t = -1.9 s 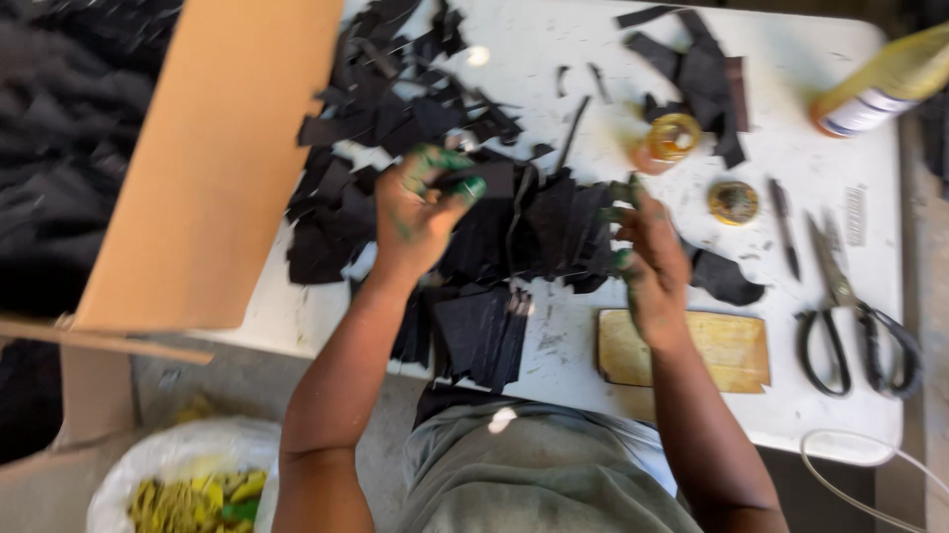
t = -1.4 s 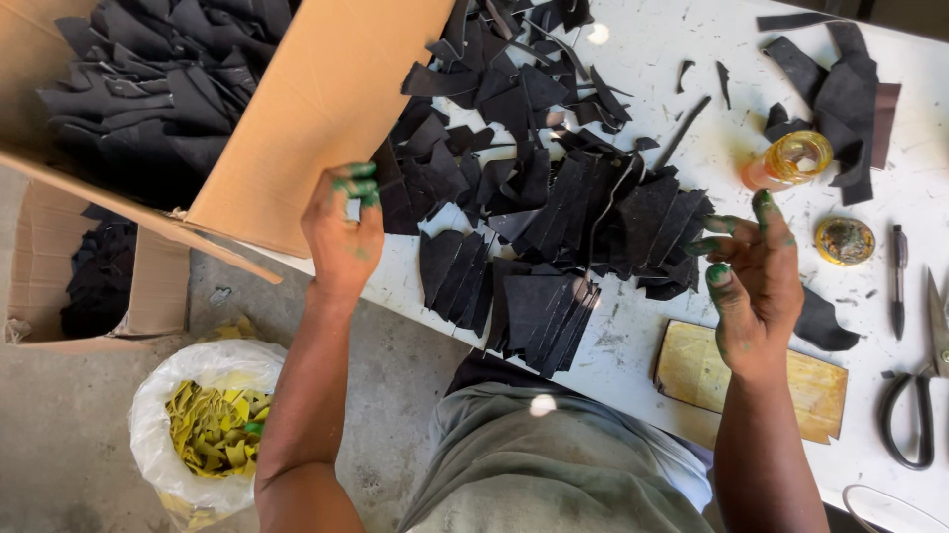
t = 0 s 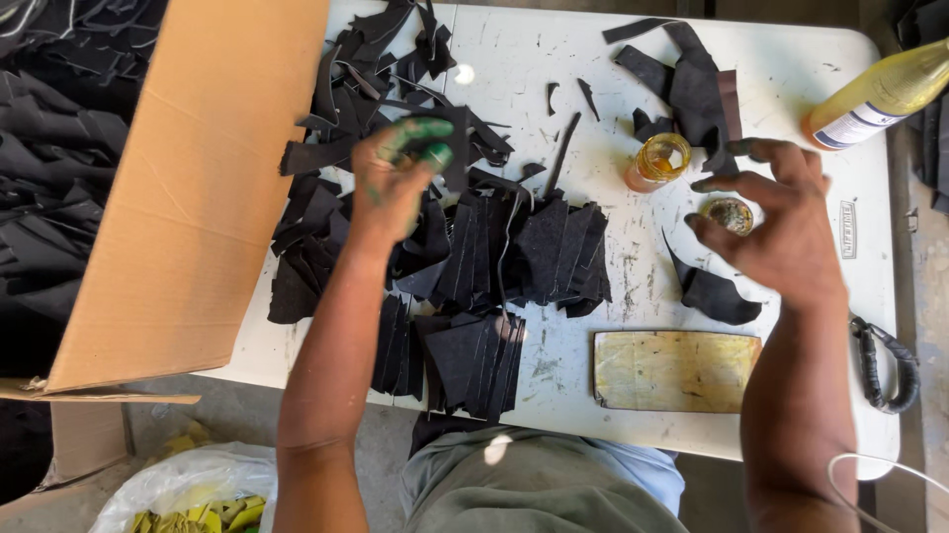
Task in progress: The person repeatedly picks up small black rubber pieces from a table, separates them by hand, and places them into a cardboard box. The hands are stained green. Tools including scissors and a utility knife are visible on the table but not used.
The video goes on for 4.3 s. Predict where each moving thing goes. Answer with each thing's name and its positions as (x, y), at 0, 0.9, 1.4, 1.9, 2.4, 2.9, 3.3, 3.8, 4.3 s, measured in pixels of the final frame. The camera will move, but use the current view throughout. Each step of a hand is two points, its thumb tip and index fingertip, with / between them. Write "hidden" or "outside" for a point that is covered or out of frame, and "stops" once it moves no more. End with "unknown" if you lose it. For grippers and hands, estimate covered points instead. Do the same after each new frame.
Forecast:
black angular rubber piece: (443, 144) (555, 219) (553, 212) (557, 237) (555, 219) (550, 241) (282, 211) hidden hidden
long black rubber strip: (317, 154) (317, 154) (317, 154) (317, 154) (317, 154) (317, 154) (317, 154) (317, 154) (312, 111)
left hand: (448, 151)/(445, 125) (547, 238)/(555, 193) (540, 248)/(554, 186) (542, 269)/(563, 209) (544, 247)/(554, 194) (547, 262)/(546, 205) (287, 243)/(257, 238) (308, 296)/(282, 264) (329, 145)/(327, 145)
right hand: (696, 226)/(704, 185) (585, 319)/(584, 264) (570, 322)/(575, 270) (616, 266)/(629, 181) (593, 340)/(579, 271) (609, 266)/(617, 198) (697, 276)/(715, 210) (670, 243)/(697, 206) (662, 202)/(668, 157)

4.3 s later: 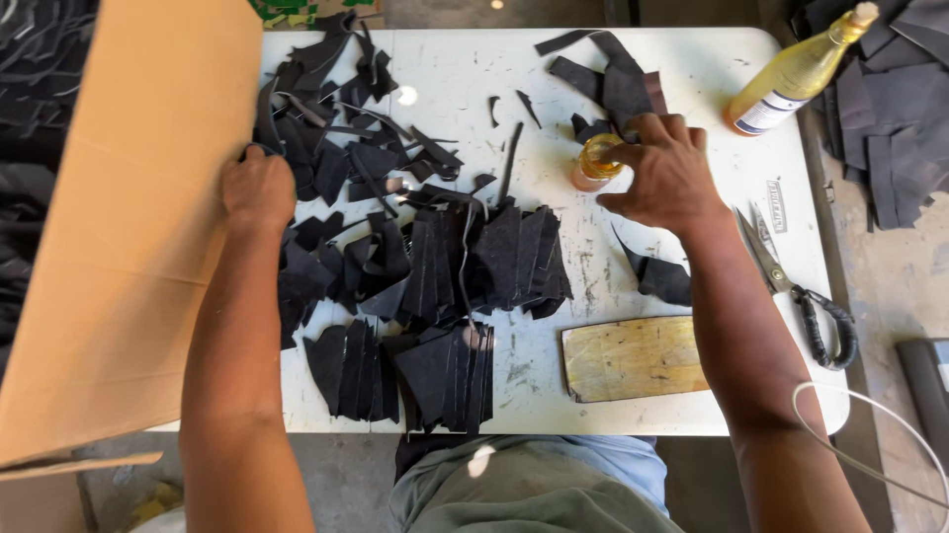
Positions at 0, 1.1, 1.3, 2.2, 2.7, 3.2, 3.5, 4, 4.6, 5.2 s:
long black rubber strip: (255, 151) (527, 263) (527, 265) (520, 240) (507, 219) (513, 252) (519, 280) (523, 305) (494, 273) (435, 278)
left hand: (277, 183)/(275, 182) (518, 271)/(532, 209) (519, 274)/(532, 209) (512, 284)/(506, 205) (504, 274)/(489, 182) (506, 284)/(507, 209) (505, 303)/(513, 226) (500, 337)/(519, 250) (491, 295)/(485, 228) (423, 282)/(406, 230)
right hand: (608, 204)/(607, 161) (594, 316)/(581, 234) (589, 303)/(584, 220) (556, 344)/(547, 260) (548, 353)/(549, 304) (560, 398)/(540, 347) (551, 353)/(542, 294) (566, 306)/(566, 242) (574, 325)/(563, 264) (552, 305)/(554, 243)

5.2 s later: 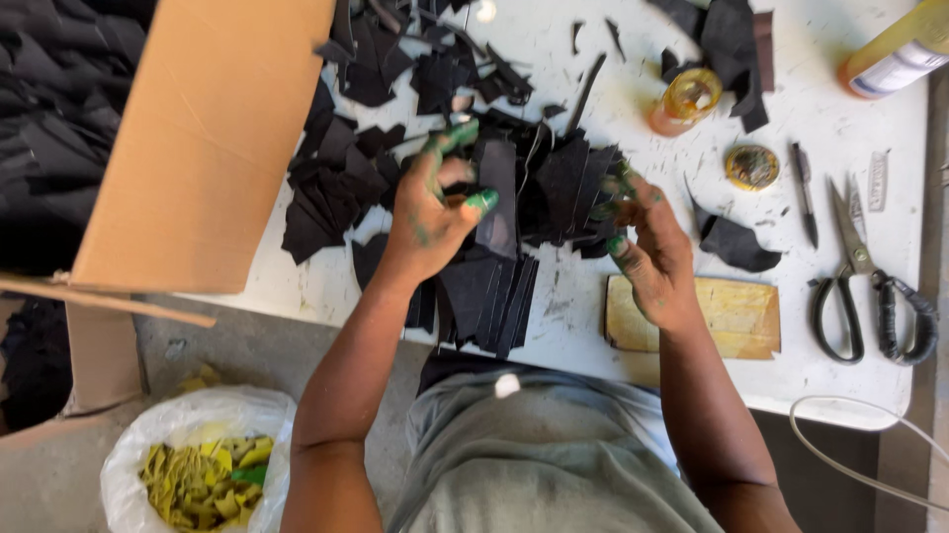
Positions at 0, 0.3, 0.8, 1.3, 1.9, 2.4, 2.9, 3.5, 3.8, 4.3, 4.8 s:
long black rubber strip: (497, 195) (470, 268) (463, 290) (463, 290) (463, 290) hidden hidden hidden hidden hidden hidden
black triangular rubber piece: hidden hidden hidden hidden (467, 44) (544, 157) (569, 197) (564, 203) (557, 197) (561, 171) (569, 180)
left hand: (482, 199)/(474, 142) (444, 280)/(457, 287) (413, 172)/(414, 153) (377, 55)/(381, 45) (459, 60)/(474, 22) (547, 172)/(521, 116) (565, 203)/(569, 163) (559, 205)/(575, 159) (557, 193)/(559, 164) (563, 205)/(559, 121) (556, 212)/(570, 139)
right hand: (611, 243)/(626, 179) (628, 238)/(646, 174) (681, 203)/(699, 164) (672, 152)/(684, 112) (712, 159)/(722, 113) (590, 162)/(641, 75) (668, 239)/(641, 171) (619, 248)/(613, 183) (625, 287)/(621, 221) (584, 269)/(590, 201) (602, 298)/(590, 238)

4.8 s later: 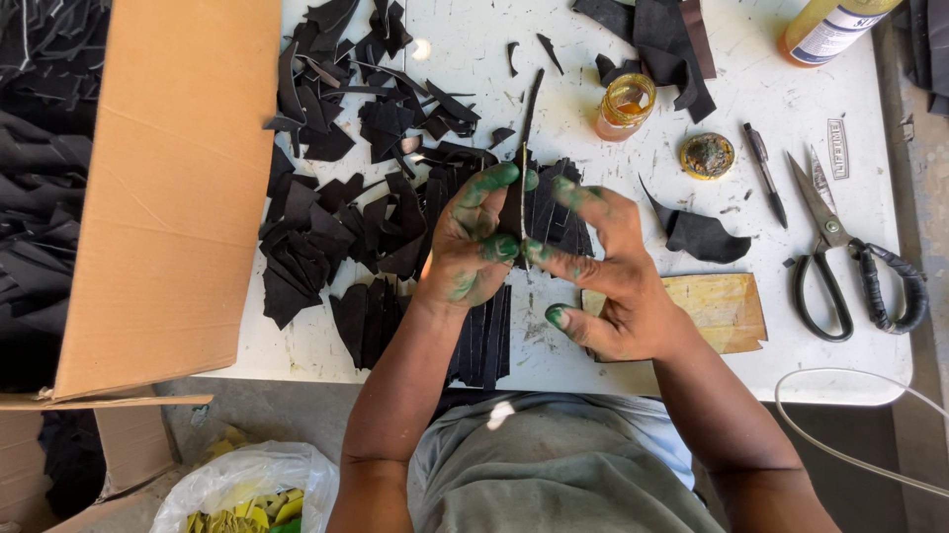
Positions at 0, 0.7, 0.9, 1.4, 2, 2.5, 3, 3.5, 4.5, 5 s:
black triangular rubber piece: (515, 210) (523, 234) (527, 244) (530, 243) (526, 225) (523, 230) (525, 228) (506, 216) (319, 240) hidden
left hand: (507, 244)/(509, 171) (513, 270)/(524, 200) (514, 280)/(530, 206) (513, 278)/(529, 209) (511, 264)/(524, 194) (509, 267)/(520, 200) (525, 254)/(510, 185) (507, 240)/(483, 169) (305, 254)/(298, 248) (329, 325)/(341, 305)
right hand: (562, 324)/(540, 266) (554, 319)/(546, 257) (560, 295)/(556, 223) (569, 295)/(557, 237) (561, 339)/(542, 280) (555, 352)/(541, 293) (610, 229)/(609, 158) (547, 299)/(538, 239) (609, 263)/(612, 184) (591, 247)/(605, 180)

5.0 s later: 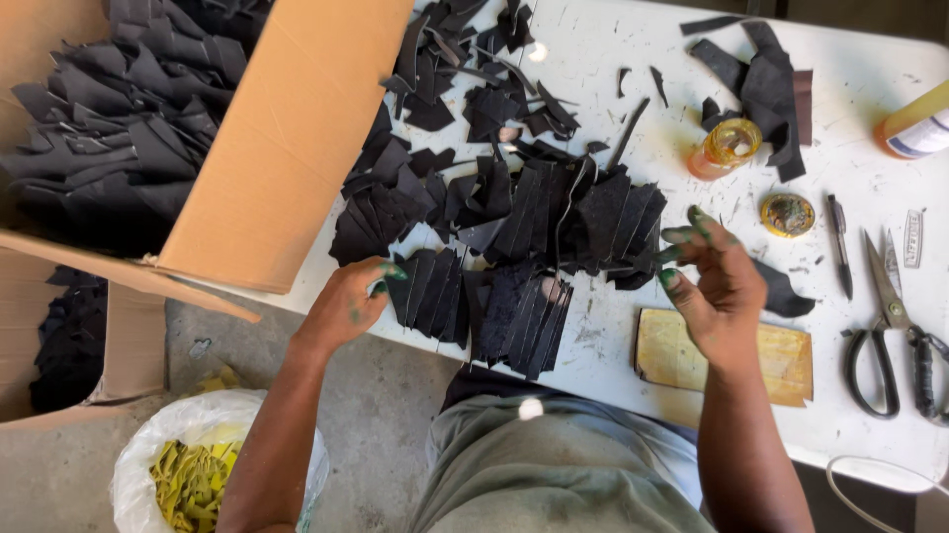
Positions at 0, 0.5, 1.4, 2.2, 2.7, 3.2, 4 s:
wide black rubber piece: hidden hidden (529, 125) (642, 190) (629, 168) (616, 217) (614, 232)
left hand: (382, 292)/(399, 276) (455, 121)/(460, 102) (517, 128)/(525, 105) (626, 176)/(617, 113) (625, 146)/(618, 132) (621, 209)/(633, 164) (614, 225)/(640, 180)
right hand: (669, 278)/(699, 220) (790, 208)/(819, 175) (736, 206)/(749, 174) (656, 212)/(700, 135) (646, 211)/(693, 157) (693, 255)/(702, 195) (669, 272)/(671, 216)

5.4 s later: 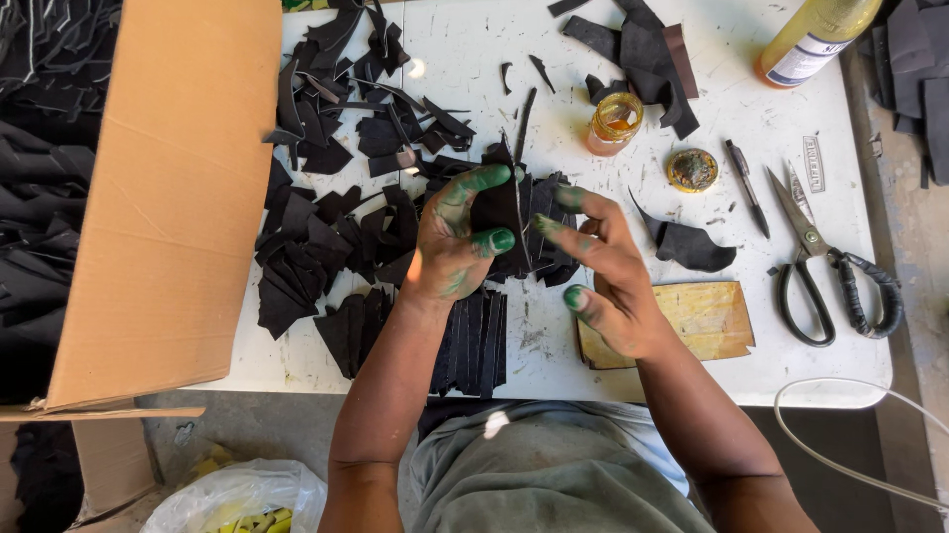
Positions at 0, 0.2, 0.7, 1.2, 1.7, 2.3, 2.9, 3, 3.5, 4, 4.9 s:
wide black rubber piece: (500, 210) (497, 200) (505, 214) (502, 224) (513, 257) (521, 230) (517, 255) (509, 254) (434, 223) (330, 246) hidden
left hand: (504, 243)/(497, 174) (510, 244)/(495, 160) (508, 261)/(512, 172) (502, 271)/(510, 175) (504, 301)/(525, 205) (521, 244)/(520, 193) (516, 259)/(521, 225) (504, 254)/(497, 208) (425, 225)/(417, 207) (337, 299)/(330, 284) (323, 174)/(321, 156)
right hand: (563, 302)/(538, 241) (542, 300)/(534, 235) (557, 318)/(543, 266) (551, 348)/(533, 302) (567, 289)/(561, 225) (537, 268)/(571, 178) (554, 226)/(645, 139) (575, 215)/(666, 126) (582, 229)/(649, 146) (552, 241)/(590, 158) (614, 206)/(641, 142)

